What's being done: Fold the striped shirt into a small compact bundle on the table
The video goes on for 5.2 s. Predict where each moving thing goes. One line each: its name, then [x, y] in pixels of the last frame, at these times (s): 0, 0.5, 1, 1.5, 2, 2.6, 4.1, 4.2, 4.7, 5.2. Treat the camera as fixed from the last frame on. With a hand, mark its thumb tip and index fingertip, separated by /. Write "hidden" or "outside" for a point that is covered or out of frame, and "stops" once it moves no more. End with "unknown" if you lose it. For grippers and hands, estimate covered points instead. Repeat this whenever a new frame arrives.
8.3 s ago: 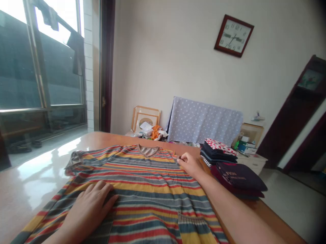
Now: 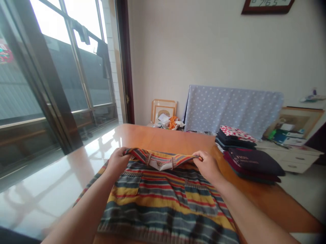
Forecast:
striped shirt: [160, 191] [157, 194] [154, 194] [156, 196] [156, 197] [156, 197] [155, 193] stops
left hand: [130, 155]/[132, 152] [113, 200]/[119, 189] [119, 201]/[121, 199] [106, 227]/[118, 215] [108, 228]/[112, 228] [133, 211]/[130, 190] [142, 172]/[139, 163] stops
right hand: [196, 159]/[193, 157] [205, 219]/[199, 214] [192, 209]/[185, 207] [195, 241]/[184, 219] outside [168, 234]/[172, 200] [166, 233]/[171, 202] [167, 232]/[172, 202] [177, 179]/[181, 170] [186, 171]/[196, 165]

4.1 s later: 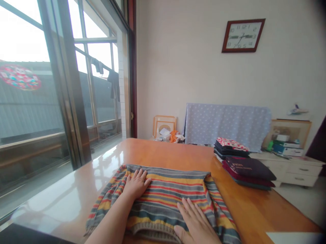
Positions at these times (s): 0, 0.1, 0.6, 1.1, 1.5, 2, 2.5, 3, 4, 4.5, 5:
right hand: [176, 228]/[178, 205] [177, 227]/[179, 205] [182, 181]/[185, 175] [190, 178]/[199, 173] [190, 178]/[199, 172] [190, 199]/[197, 187] [190, 199]/[197, 186] [190, 201]/[197, 188] [189, 228]/[185, 212] [200, 229]/[193, 222] [167, 201]/[164, 201]

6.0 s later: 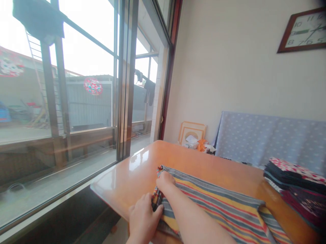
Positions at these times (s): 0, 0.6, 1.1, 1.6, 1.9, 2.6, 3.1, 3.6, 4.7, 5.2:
striped shirt: [211, 207] [225, 221] [247, 231] [241, 227] [242, 227] [243, 227] [244, 228] [254, 230] [251, 227] [251, 227]
left hand: [161, 206]/[155, 204] [177, 206]/[177, 203] [272, 236]/[274, 228] outside outside [261, 241]/[239, 216] outside/[234, 215] [257, 234]/[240, 215] outside/[240, 224] outside/[239, 224]
right hand: [157, 179]/[161, 178] [186, 173]/[185, 174] [254, 195]/[251, 191] [283, 214]/[281, 211] [289, 219]/[285, 214] [281, 203]/[280, 204] [290, 207]/[286, 204] outside outside/[272, 236] outside/[273, 238]

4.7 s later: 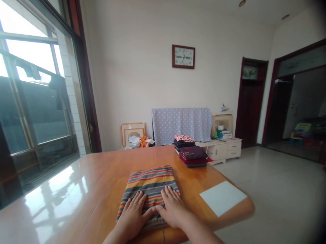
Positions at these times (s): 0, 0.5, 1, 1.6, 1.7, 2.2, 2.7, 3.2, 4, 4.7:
left hand: [155, 208]/[147, 195] [154, 210]/[146, 196] [154, 211]/[146, 198] [153, 211]/[147, 197] [154, 211]/[147, 197] [153, 211]/[147, 198] [152, 211]/[147, 197] [152, 210]/[147, 196] [143, 183]/[144, 179] [144, 186]/[142, 179]

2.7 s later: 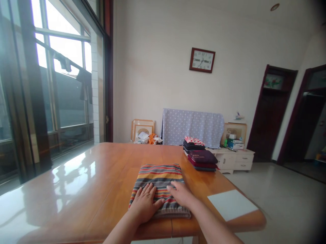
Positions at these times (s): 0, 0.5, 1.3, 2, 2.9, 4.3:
left hand: [163, 200]/[157, 188] [163, 199]/[157, 187] [154, 174]/[154, 171] [154, 177]/[152, 172] [156, 179]/[152, 171] [164, 179]/[163, 173]
right hand: [168, 186]/[170, 182] [154, 172]/[159, 165] [155, 174]/[159, 167] [163, 160]/[162, 160] [179, 169]/[182, 171] [180, 175]/[182, 176]

